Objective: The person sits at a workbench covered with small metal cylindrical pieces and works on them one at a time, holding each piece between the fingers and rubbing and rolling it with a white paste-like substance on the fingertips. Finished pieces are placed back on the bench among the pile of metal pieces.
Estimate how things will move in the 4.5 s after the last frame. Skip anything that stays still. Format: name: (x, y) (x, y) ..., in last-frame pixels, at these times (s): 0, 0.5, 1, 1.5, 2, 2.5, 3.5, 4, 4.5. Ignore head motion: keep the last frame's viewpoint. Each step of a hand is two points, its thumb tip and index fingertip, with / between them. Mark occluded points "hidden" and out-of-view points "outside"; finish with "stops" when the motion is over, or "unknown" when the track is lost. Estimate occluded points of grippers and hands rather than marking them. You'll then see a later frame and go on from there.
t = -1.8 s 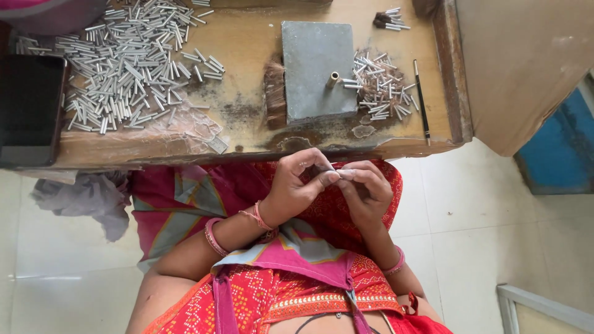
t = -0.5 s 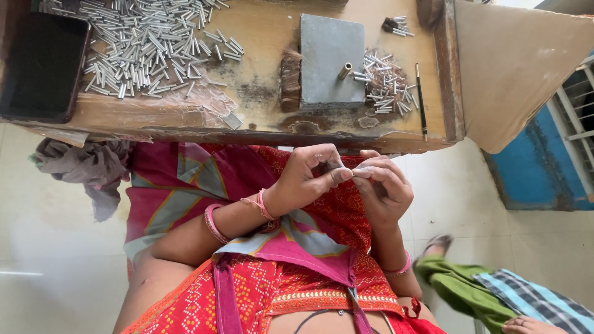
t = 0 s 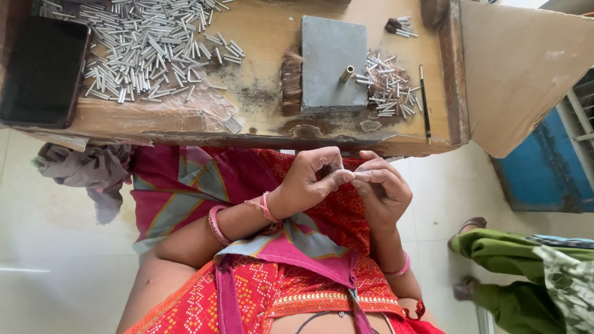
small silver metal tube: (355, 174) (348, 167) (348, 150) (352, 152) (356, 154) (359, 153) (358, 154) (363, 141) (351, 134)
left hand: (351, 175)/(336, 177) (353, 178)/(341, 178) (351, 156)/(341, 162) (352, 155)/(343, 160) (356, 157)/(347, 162) (360, 155)/(351, 161) (358, 156)/(353, 160) (360, 146)/(353, 148) (348, 140)/(343, 135)
right hand: (351, 178)/(359, 178) (354, 168)/(357, 164) (357, 152)/(356, 147) (359, 154)/(358, 151) (363, 156)/(363, 154) (367, 155)/(365, 152) (365, 156)/(365, 152) (365, 144)/(370, 138) (354, 137)/(360, 135)

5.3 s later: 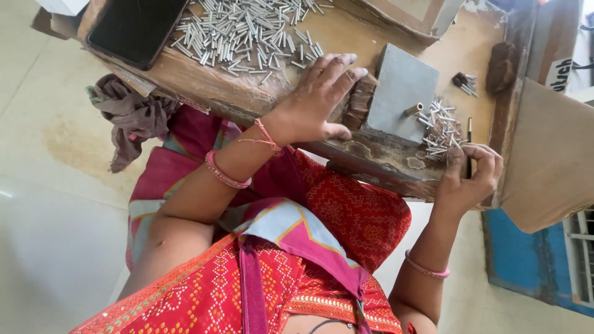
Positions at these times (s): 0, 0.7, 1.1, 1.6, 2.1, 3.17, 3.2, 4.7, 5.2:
small tuft of brown bristles: hidden hidden hidden (360, 133) (368, 157) (403, 134) (402, 134) (400, 148) (395, 140)
left hand: (348, 137)/(362, 69) (356, 103)/(355, 88) (340, 115)/(343, 104) (347, 133)/(361, 107) (358, 149)/(360, 143) (395, 238)/(405, 213) (392, 235)/(402, 211) (255, 75)/(252, 63) (322, 107)/(322, 101)
right hand: (457, 153)/(462, 156) (354, 121)/(356, 108) (352, 115)/(354, 109) (369, 133)/(369, 130) (353, 177)/(354, 172) (409, 134)/(409, 134) (409, 133)/(408, 133) (407, 147)/(406, 147) (403, 142)/(404, 142)

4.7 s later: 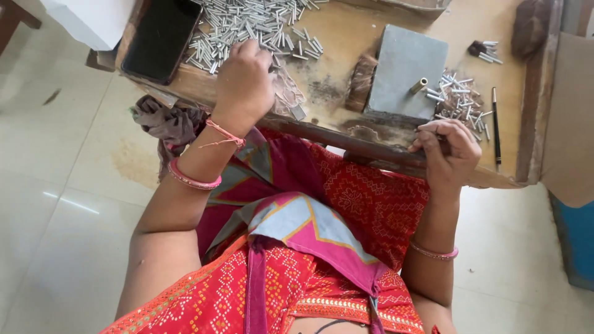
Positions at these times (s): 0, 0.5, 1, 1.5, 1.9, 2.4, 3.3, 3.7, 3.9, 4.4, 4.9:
small silver metal tube: hidden hidden hidden hidden (384, 160) (383, 160) (382, 162) (384, 162) (384, 162) (390, 165) (394, 175)
small tuft of brown bristles: (417, 130) (410, 122) (403, 136) (395, 150) (389, 162) hidden hidden hidden hidden hidden hidden
left hand: (270, 76)/(267, 66) (332, 96)/(331, 90) (375, 147)/(385, 140) (376, 165)/(385, 155) (379, 163)/(371, 155) (380, 163)/(372, 158) (378, 166)/(372, 162) (382, 167)/(376, 163) (382, 167)/(378, 165) (385, 162)/(376, 168) (391, 173)/(384, 175)
right hand: (424, 128)/(423, 128) (419, 124)/(420, 123) (396, 146)/(391, 144) (393, 163)/(392, 153) (400, 166)/(399, 162) (390, 164)/(393, 161) (387, 170)/(390, 162) (389, 171)/(390, 164) (390, 171)/(392, 164) (394, 173)/(396, 167) (398, 183)/(404, 176)

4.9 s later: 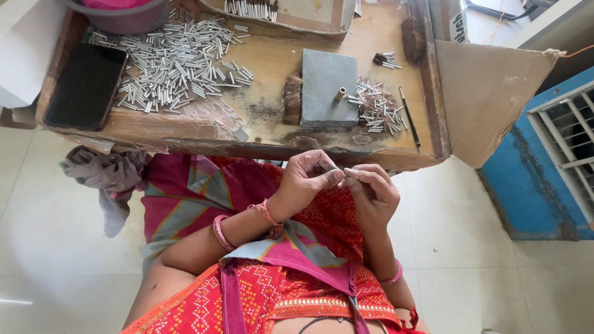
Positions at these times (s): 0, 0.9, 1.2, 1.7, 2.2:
small silver metal tube: (343, 173) (350, 177) (350, 176) (346, 175) (336, 133)
left hand: (340, 172)/(335, 175) (346, 175)/(340, 179) (347, 177)/(341, 177) (345, 177)/(335, 178) (336, 136)/(330, 135)
right hand: (347, 178)/(350, 171) (353, 180)/(357, 177) (352, 181)/(357, 178) (348, 181)/(353, 177) (338, 136)/(343, 134)

